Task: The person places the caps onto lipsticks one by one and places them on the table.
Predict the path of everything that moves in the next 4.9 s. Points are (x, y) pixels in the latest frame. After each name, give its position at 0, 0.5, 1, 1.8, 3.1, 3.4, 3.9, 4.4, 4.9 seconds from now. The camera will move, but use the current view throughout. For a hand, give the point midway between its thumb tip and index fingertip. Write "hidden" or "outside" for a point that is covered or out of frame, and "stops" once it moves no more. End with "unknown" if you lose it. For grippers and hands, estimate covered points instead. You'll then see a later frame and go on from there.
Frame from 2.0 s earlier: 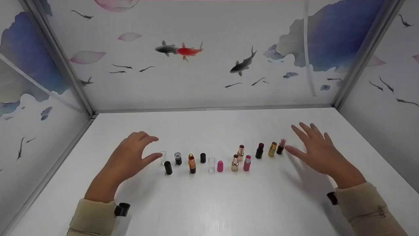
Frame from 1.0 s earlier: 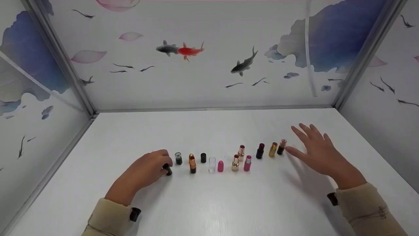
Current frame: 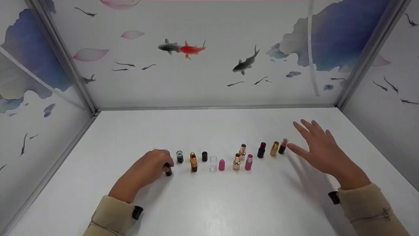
long black lipstick cap: (168, 170) (168, 170) (168, 170) (168, 170) (168, 170) (168, 171) (168, 170) (167, 169) (167, 160)
left hand: (174, 170) (175, 169) (175, 170) (175, 169) (174, 169) (173, 169) (174, 169) (172, 168) (174, 160)
right hand: (292, 134) (281, 133) (250, 137) (208, 144) (194, 156) (195, 157) (196, 159) (195, 162) (193, 161)

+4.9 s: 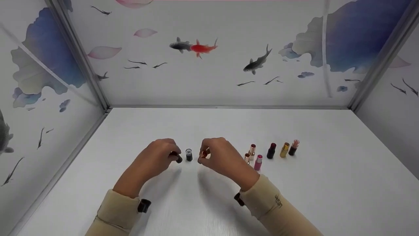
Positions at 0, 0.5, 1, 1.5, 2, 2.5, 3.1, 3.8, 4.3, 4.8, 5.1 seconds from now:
long black lipstick cap: (177, 157) (184, 143) (187, 146) (192, 148) (199, 151) (207, 154) (214, 157) (218, 159) (223, 161) (225, 164) (226, 165)
copper lipstick with black base: (204, 155) (210, 151) (225, 144) (248, 160) (248, 163) (249, 161) (245, 163) (245, 164) (243, 166) stops
left hand: (183, 158) (187, 145) (191, 147) (195, 151) (201, 153) (206, 155) (213, 158) (217, 160) (221, 163) (224, 167) (225, 168)
right hand: (203, 159) (210, 156) (227, 147) (246, 161) (243, 165) (243, 166) (240, 165) (239, 166) (235, 169) stops

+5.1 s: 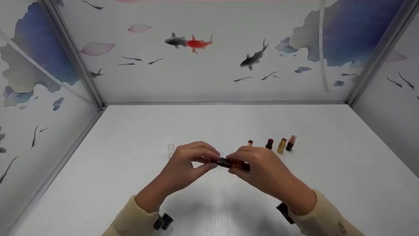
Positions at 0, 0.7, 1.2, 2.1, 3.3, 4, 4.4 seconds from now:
long black lipstick cap: (223, 162) (223, 162) (223, 157) (219, 155) stops
copper lipstick with black base: (238, 165) (238, 165) (238, 158) (236, 155) (233, 158) stops
left hand: (222, 164) (222, 164) (220, 159) (218, 155) (217, 160) stops

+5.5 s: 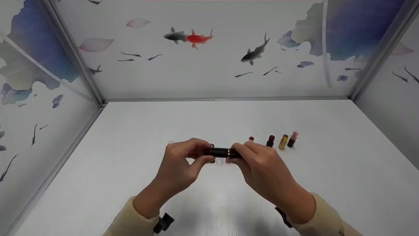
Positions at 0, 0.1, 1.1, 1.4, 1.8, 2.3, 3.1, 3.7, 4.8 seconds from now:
long black lipstick cap: (218, 152) (217, 153) (191, 151) (181, 154) (165, 159) (149, 161) stops
copper lipstick with black base: (233, 153) (232, 154) (200, 158) (187, 162) (169, 169) (152, 169) stops
left hand: (217, 155) (216, 155) (196, 153) (188, 156) (171, 161) (156, 161) (154, 160) (155, 161) (170, 134)
right hand: (232, 158) (231, 159) (254, 130) (269, 128) (297, 122) stops

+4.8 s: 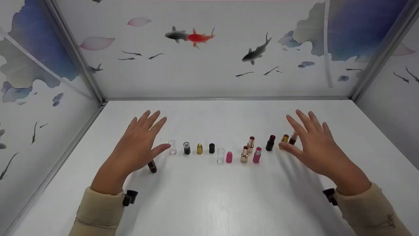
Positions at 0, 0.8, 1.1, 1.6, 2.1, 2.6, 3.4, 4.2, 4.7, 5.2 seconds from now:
tall clear lipstick cap: (220, 155) (220, 155) (220, 155) (221, 156) (219, 159) (218, 161) (218, 161) (217, 162) (216, 164) (216, 165)
rose gold lipstick: (244, 154) (244, 154) (244, 154) (244, 154) (244, 154) (244, 154) (243, 162) (240, 173) stops
left hand: (170, 133) (211, 143) (228, 148) (225, 153) (222, 156) (221, 158) (220, 158) (219, 161) stops
right hand: (285, 132) (276, 136) (272, 137) (270, 139) (257, 138) (243, 145) (244, 160) (240, 178) stops

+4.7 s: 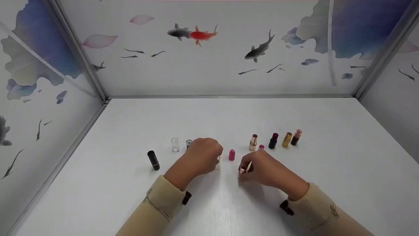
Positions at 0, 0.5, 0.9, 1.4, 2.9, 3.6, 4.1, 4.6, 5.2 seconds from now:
tall clear lipstick cap: (219, 161) (219, 163) (222, 152) (225, 138) (231, 144) stops
rose gold lipstick: (243, 172) (244, 171) (245, 172) (248, 168) (246, 150) (244, 143) stops
left hand: (222, 159) (222, 160) (225, 153) (227, 139) (235, 144) stops
right hand: (243, 177) (244, 176) (245, 178) (249, 173) (246, 156) (246, 148) stops

